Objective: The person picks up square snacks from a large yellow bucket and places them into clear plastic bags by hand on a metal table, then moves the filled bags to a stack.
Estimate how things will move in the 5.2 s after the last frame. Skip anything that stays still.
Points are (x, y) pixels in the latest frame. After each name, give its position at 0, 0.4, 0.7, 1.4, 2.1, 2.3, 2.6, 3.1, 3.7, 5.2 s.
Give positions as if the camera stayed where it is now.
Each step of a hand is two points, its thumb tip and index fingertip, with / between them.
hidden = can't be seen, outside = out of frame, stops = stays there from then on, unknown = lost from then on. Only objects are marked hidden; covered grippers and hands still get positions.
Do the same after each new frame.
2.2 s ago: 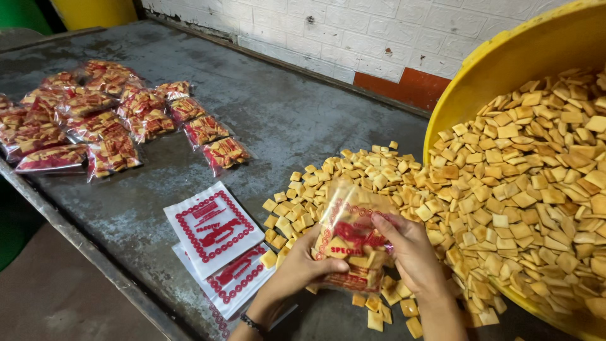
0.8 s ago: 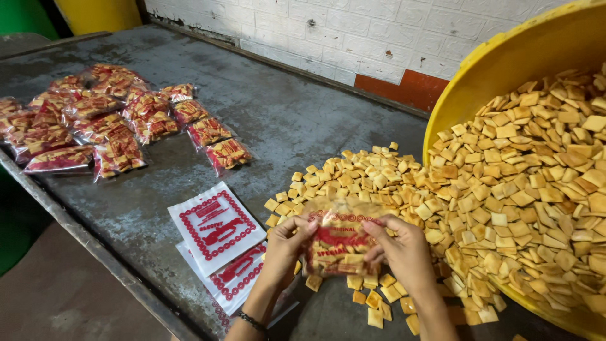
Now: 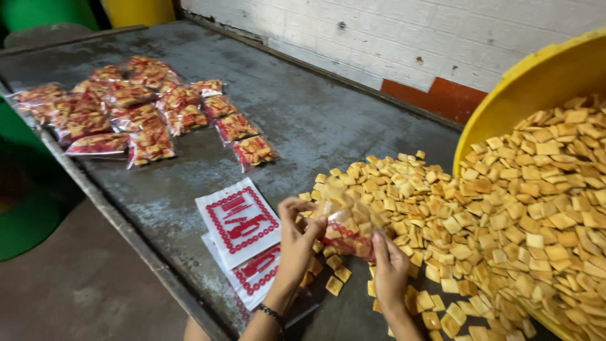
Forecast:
filled bag of crackers: (347, 225) (334, 239) (325, 246) (184, 150) stops
stack of empty clear printed bags: hidden hidden hidden hidden (264, 313) (264, 313) (264, 313) (264, 313) (277, 306) (241, 215)
left hand: (324, 223)/(308, 210) (283, 256)/(319, 236) (300, 248)/(304, 230) (221, 212)/(218, 205) outside/(209, 340) outside outside/(195, 335) (187, 317)/(173, 340) (284, 303)/(277, 278) (294, 208)/(293, 207)
right hand: (378, 242)/(376, 231) (366, 246)/(361, 244) (354, 249)/(360, 275) (333, 262)/(325, 278) (330, 265)/(327, 279) (329, 264)/(332, 282) (329, 264)/(329, 279) (293, 303)/(284, 282) (325, 282)/(321, 270) (390, 240)/(376, 234)

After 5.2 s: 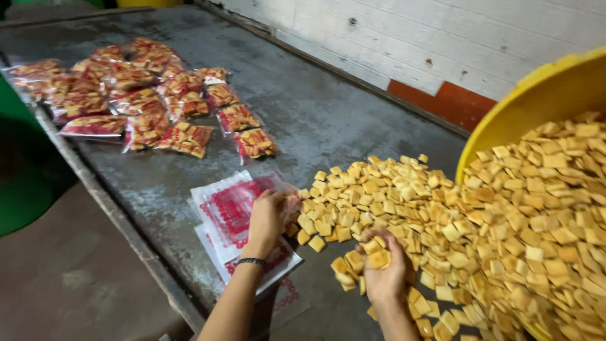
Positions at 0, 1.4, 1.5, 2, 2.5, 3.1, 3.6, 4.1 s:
clear plastic bag with red print: (276, 194) (273, 185) (276, 186) (284, 190) (286, 192) (316, 215) (321, 233) (317, 220)
handful of square crackers: (376, 253) (371, 264) (360, 272) (397, 247) (398, 248) (367, 255) (341, 230) hidden
left hand: (296, 203)/(295, 201) (280, 219)/(290, 184) (286, 218)/(299, 194) (292, 216)/(301, 198) (291, 219)/(304, 205) (351, 258)/(353, 237) (337, 244)/(352, 219) (315, 226)/(330, 208)
right hand: (391, 242)/(378, 235) (358, 274)/(352, 267) (356, 296)/(347, 280) (409, 232)/(388, 220) (407, 241)/(393, 215) (375, 240)/(372, 230) (370, 215)/(359, 209) (354, 291)/(347, 270)

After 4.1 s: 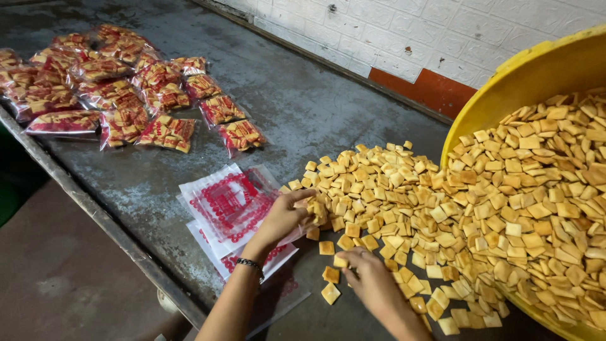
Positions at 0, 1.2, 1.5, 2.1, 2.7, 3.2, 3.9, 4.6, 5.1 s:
clear plastic bag with red print: (308, 212) (310, 217) (310, 219) (312, 219) (312, 223) (314, 226) (314, 225) (313, 225) (318, 226)
handful of square crackers: (342, 261) (396, 248) (388, 252) (397, 253) (368, 270) (357, 275) (325, 221) hidden hidden
left hand: (307, 217)/(320, 199) (304, 220)/(319, 204) (308, 215)/(319, 205) (307, 221)/(320, 206) (316, 219)/(326, 210) (318, 232)/(334, 215) (315, 231)/(322, 199) (296, 223)/(310, 195) (298, 226)/(317, 198)
right hand: (347, 278)/(339, 259) (403, 232)/(384, 229) (406, 232)/(378, 221) (404, 257)/(374, 221) (356, 279)/(351, 276) (344, 292)/(344, 280) (325, 203)/(318, 209) (340, 269)/(346, 246) (407, 233)/(397, 231)

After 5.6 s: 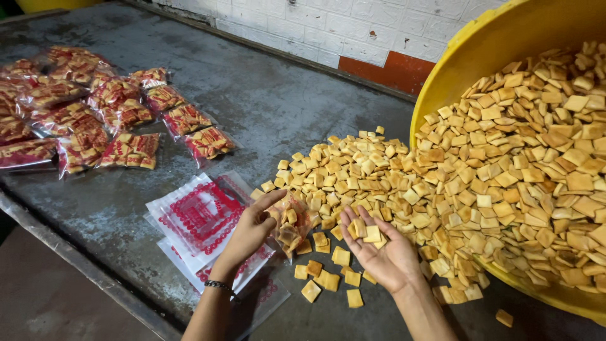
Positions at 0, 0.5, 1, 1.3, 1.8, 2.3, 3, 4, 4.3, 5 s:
clear plastic bag with red print: (292, 224) (292, 225) (292, 231) (288, 240) (291, 235) (292, 233) (291, 236) (291, 237) (295, 239) (298, 241)
handful of square crackers: (366, 233) (360, 242) (328, 226) hidden hidden hidden hidden hidden hidden hidden
handful of square crackers: hidden hidden hidden hidden hidden (351, 227) (360, 223) (347, 244) (333, 233) (295, 228)
left hand: (270, 229)/(288, 197) (272, 227)/(290, 200) (275, 227)/(294, 202) (280, 233)/(295, 203) (275, 233)/(291, 202) (275, 231)/(290, 204) (273, 232)/(291, 207) (273, 238)/(293, 209) (279, 241)/(296, 206) (284, 248)/(297, 210)
right hand: (375, 223)/(360, 211) (350, 250)/(341, 238) (335, 222)/(320, 223) (274, 229)/(276, 214) (293, 302)/(307, 257) (360, 220)/(354, 219) (376, 210)/(360, 201) (334, 257)/(335, 247) (323, 247)/(327, 235) (323, 186)/(313, 183)

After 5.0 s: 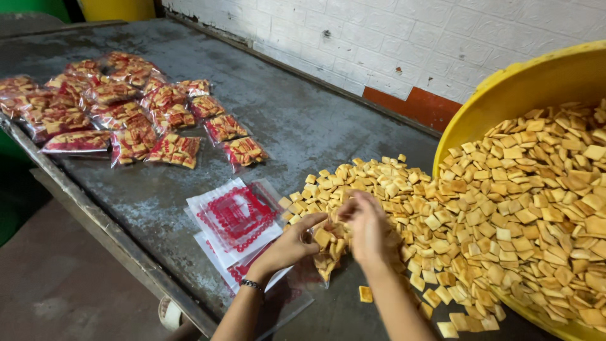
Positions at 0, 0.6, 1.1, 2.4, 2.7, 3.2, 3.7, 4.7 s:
clear plastic bag with red print: (329, 250) (327, 250) (328, 249) (341, 253) (343, 256) (344, 262) (344, 266) (345, 270)
handful of square crackers: hidden hidden (394, 249) (419, 235) (421, 242) (397, 258) (393, 261) (391, 265)
left hand: (315, 255)/(329, 221) (311, 245)/(330, 220) (312, 249)/(330, 220) (322, 253)/(345, 224) (328, 256)/(347, 226) (345, 245)/(355, 230) (335, 260)/(356, 235) (335, 269)/(361, 239)
right hand: (358, 201)/(349, 197) (364, 247)/(365, 243) (415, 232)/(386, 216) (431, 241)/(408, 210) (441, 221)/(408, 207) (401, 240)/(388, 225) (402, 238)/(386, 232) (408, 250)/(387, 230)

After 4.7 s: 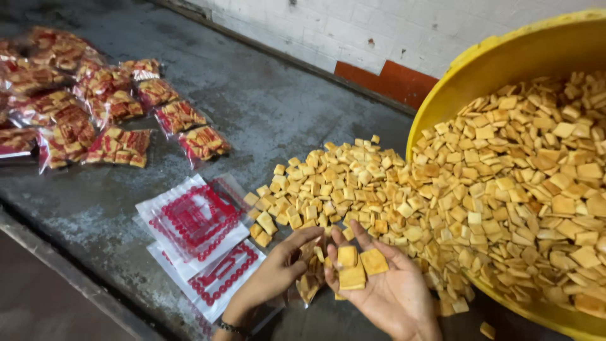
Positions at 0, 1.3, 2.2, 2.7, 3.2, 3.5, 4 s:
clear plastic bag with red print: (311, 272) (320, 272) (319, 274) (321, 273) (320, 265) (321, 265) (316, 258)
handful of square crackers: (357, 266) (381, 246) (387, 257) (387, 248) (366, 255) (388, 246) (375, 293)
left hand: (300, 272)/(327, 237) (306, 277)/(334, 243) (305, 277)/(332, 240) (303, 281)/(331, 239) (308, 280)/(330, 235) (315, 284)/(328, 235) (302, 273)/(322, 227)
right hand: (375, 248)/(353, 226) (397, 255)/(376, 226) (382, 240)/(381, 232) (388, 229)/(385, 230) (358, 264)/(356, 265) (397, 225)/(377, 227) (364, 273)/(352, 279)

